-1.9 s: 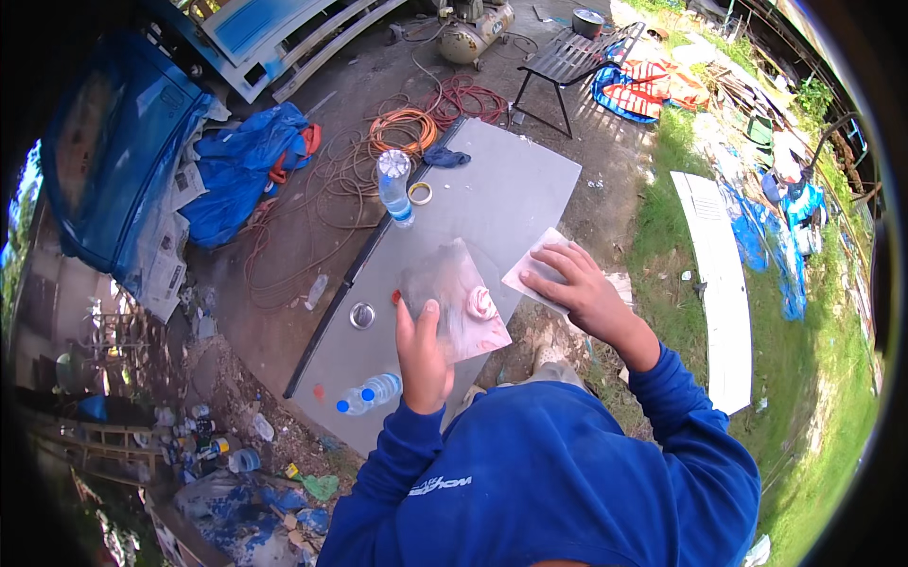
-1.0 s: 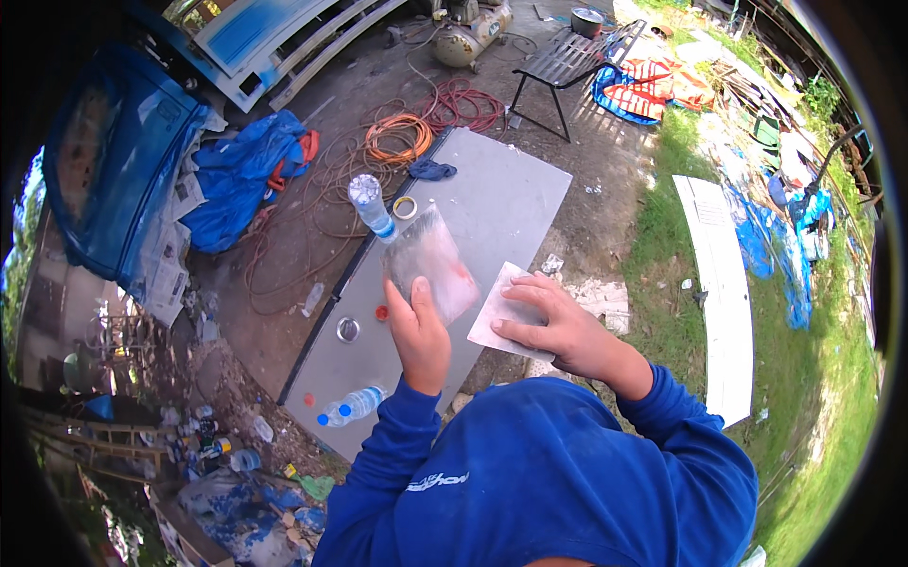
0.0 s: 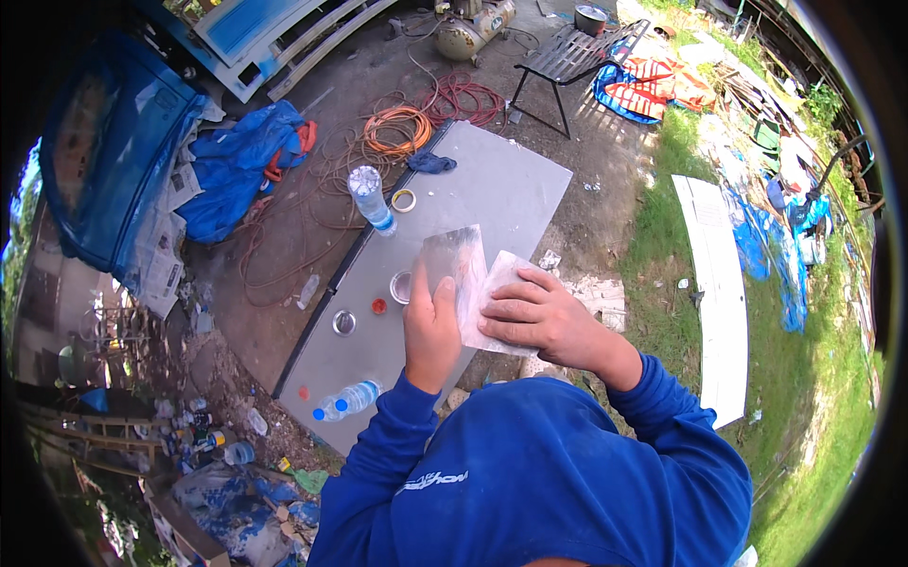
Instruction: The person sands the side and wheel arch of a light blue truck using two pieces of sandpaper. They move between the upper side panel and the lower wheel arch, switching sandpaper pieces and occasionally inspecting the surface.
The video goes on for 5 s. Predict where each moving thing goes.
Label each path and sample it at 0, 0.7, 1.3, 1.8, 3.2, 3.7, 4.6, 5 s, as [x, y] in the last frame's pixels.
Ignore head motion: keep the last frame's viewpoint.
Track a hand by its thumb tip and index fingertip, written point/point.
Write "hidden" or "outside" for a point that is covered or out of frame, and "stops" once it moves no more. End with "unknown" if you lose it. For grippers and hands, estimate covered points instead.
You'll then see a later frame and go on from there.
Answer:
metal putty spreader with pink filler blob: [454, 278] [454, 293] [452, 283] [456, 296] [447, 299] [480, 308] [452, 294] [479, 304]
metal putty spreader: [508, 303] [528, 289] [506, 321] [518, 300] [542, 276] [526, 282] [510, 298] [520, 280]
left hand: [446, 280]/[430, 249] [433, 294]/[431, 270] [443, 287]/[435, 259] [435, 295]/[436, 269] [426, 299]/[424, 274] [462, 302]/[445, 261] [432, 294]/[429, 276] [466, 300]/[449, 261]
right hand: [520, 336]/[487, 327] [545, 311]/[514, 293] [517, 355]/[487, 347] [524, 328]/[499, 302] [545, 307]/[516, 286] [536, 312]/[504, 298] [529, 319]/[498, 309] [539, 308]/[508, 295]

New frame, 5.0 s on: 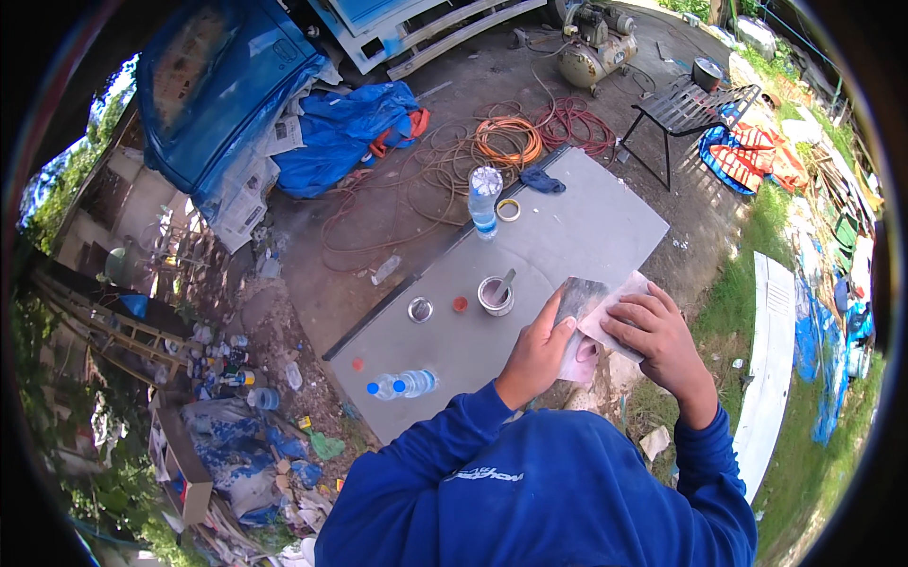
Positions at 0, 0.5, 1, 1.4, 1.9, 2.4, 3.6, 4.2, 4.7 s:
metal putty spreader with pink filler blob: [579, 327] [551, 298] [596, 309] [695, 298] [754, 268] [763, 172] [694, 84] [624, 28] [621, 46]
metal putty spreader: [621, 316] [590, 356] [667, 321] [712, 323] [776, 311] [789, 238] [718, 89] [655, 55] [635, 38]
left hand: [570, 321]/[562, 281] [541, 302]/[542, 276] [582, 300]/[578, 279] [689, 303]/[686, 275] [746, 257]/[744, 253] [754, 157]/[756, 164] [691, 80]/[685, 80] [628, 29]/[617, 31] [617, 45]/[607, 45]
right hand: [629, 346]/[608, 326] [589, 391]/[568, 373] [667, 350]/[649, 328] [710, 350]/[701, 327] [762, 325]/[773, 293] [789, 249]/[789, 229] [726, 100]/[715, 86] [666, 62]/[655, 55] [643, 46]/[632, 39]

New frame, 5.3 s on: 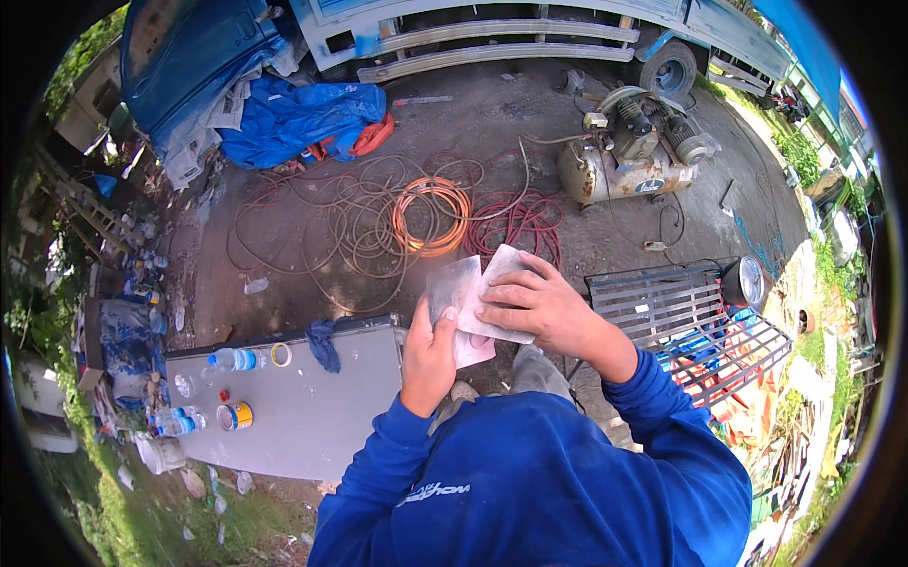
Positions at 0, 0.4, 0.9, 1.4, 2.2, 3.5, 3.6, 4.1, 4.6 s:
metal putty spreader with pink filler blob: [457, 306] [430, 287] [436, 310] [440, 288] [440, 303] [440, 247] [456, 239] [541, 169] [523, 111]
metal putty spreader: [502, 295] [498, 338] [527, 296] [495, 337] [529, 286] [532, 281] [534, 259] [575, 160] [594, 116]
left hand: [446, 312]/[441, 290] [420, 295]/[415, 275] [423, 310]/[418, 289] [434, 294]/[423, 273] [423, 302]/[415, 279] [418, 238]/[418, 227] [439, 227]/[437, 218] [539, 150]/[537, 154] [521, 104]/[518, 103]
right hand: [515, 329]/[483, 318] [506, 375]/[477, 364] [535, 331]/[505, 317] [507, 372]/[476, 365] [538, 319]/[506, 304] [538, 298]/[529, 274] [542, 258]/[539, 248] [580, 147]/[569, 155] [598, 109]/[594, 113]

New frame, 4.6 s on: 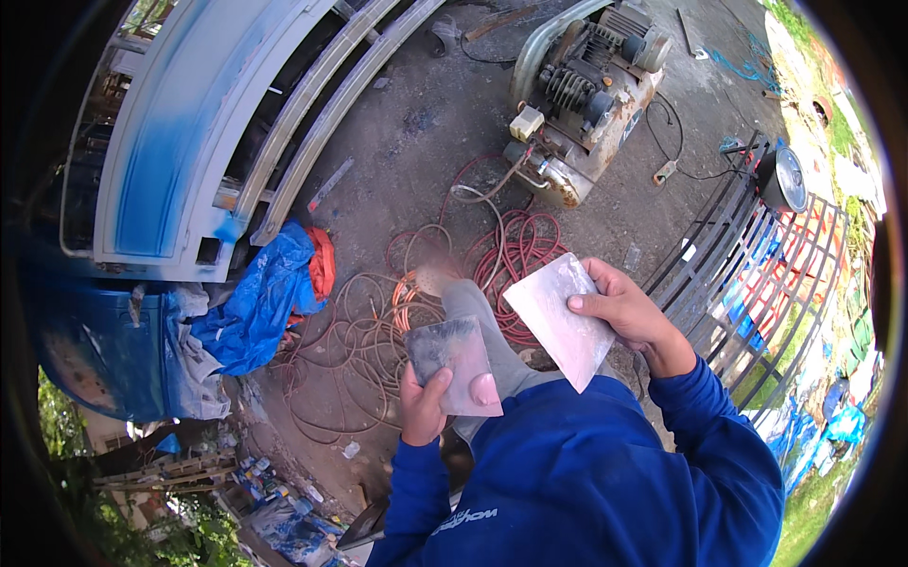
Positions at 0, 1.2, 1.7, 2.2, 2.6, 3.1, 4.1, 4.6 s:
metal putty spreader with pink filler blob: [454, 367] [263, 89] outside outside outside outside outside outside
metal putty spreader: [562, 319] [281, 91] outside outside outside outside outside outside
left hand: [445, 368]/[436, 340] [257, 95]/[262, 96] outside outside outside outside outside outside
right hand: [564, 305]/[556, 288] [294, 104]/[269, 105] outside outside outside outside outside outside

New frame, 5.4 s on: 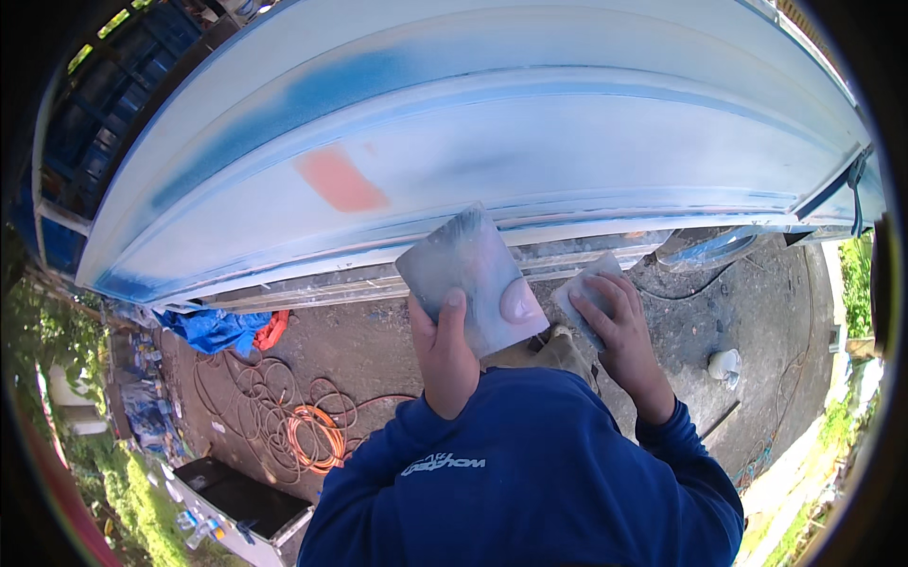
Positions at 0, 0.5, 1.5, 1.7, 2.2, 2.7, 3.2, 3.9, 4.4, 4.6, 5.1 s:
metal putty spreader with pink filler blob: [471, 282] [355, 273] [285, 308] [283, 309] [290, 303] [290, 305] [298, 302] [302, 298] [304, 270] [307, 279] [265, 268]
metal putty spreader: [590, 295] [439, 320] [374, 200] [362, 179] [369, 168] [388, 210] [369, 171] [418, 218] [310, 330] [364, 311] [343, 304]
left hand: [451, 293]/[439, 265] [338, 293]/[314, 254] [264, 318]/[253, 291] [265, 322]/[254, 294] [270, 315]/[262, 288] [269, 315]/[262, 289] [276, 314]/[271, 286] [282, 308]/[277, 282] [286, 275]/[299, 249] [283, 278]/[293, 253] [255, 290]/[239, 261]
right hand: [583, 334]/[566, 305] [445, 365]/[413, 333] [345, 244]/[335, 203] [332, 224]/[321, 188] [343, 212]/[328, 175] [365, 248]/[359, 209] [345, 209]/[344, 170] [392, 247]/[389, 214] [317, 386]/[295, 324] [364, 359]/[344, 312] [335, 363]/[311, 318]

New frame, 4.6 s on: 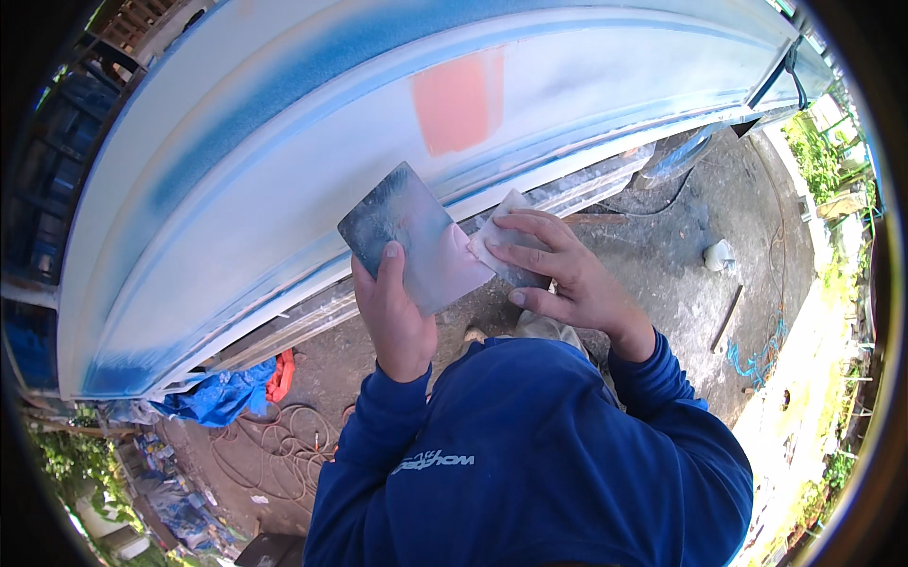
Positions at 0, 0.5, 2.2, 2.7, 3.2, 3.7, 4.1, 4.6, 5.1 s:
metal putty spreader with pink filler blob: [413, 238] [366, 231] [353, 278] [357, 279] [354, 272] [376, 267] [416, 252] [371, 288] [371, 287]
metal putty spreader: [511, 244] [498, 236] [479, 181] [450, 102] [456, 154] [511, 215] [558, 226] [455, 146] [475, 165]
left hand: [385, 244]/[376, 217] [364, 261]/[311, 241] [339, 296]/[294, 277] [345, 301]/[299, 280] [341, 292]/[300, 274] [355, 287]/[328, 264] [391, 267]/[370, 242] [344, 307]/[319, 281] [347, 304]/[320, 279]
right hand: [519, 302]/[490, 251] [495, 316]/[465, 266] [452, 219]/[446, 184] [414, 165]/[408, 109] [430, 202]/[422, 158] [492, 249]/[501, 202] [546, 257]/[560, 205] [428, 202]/[421, 161] [451, 216]/[447, 177]

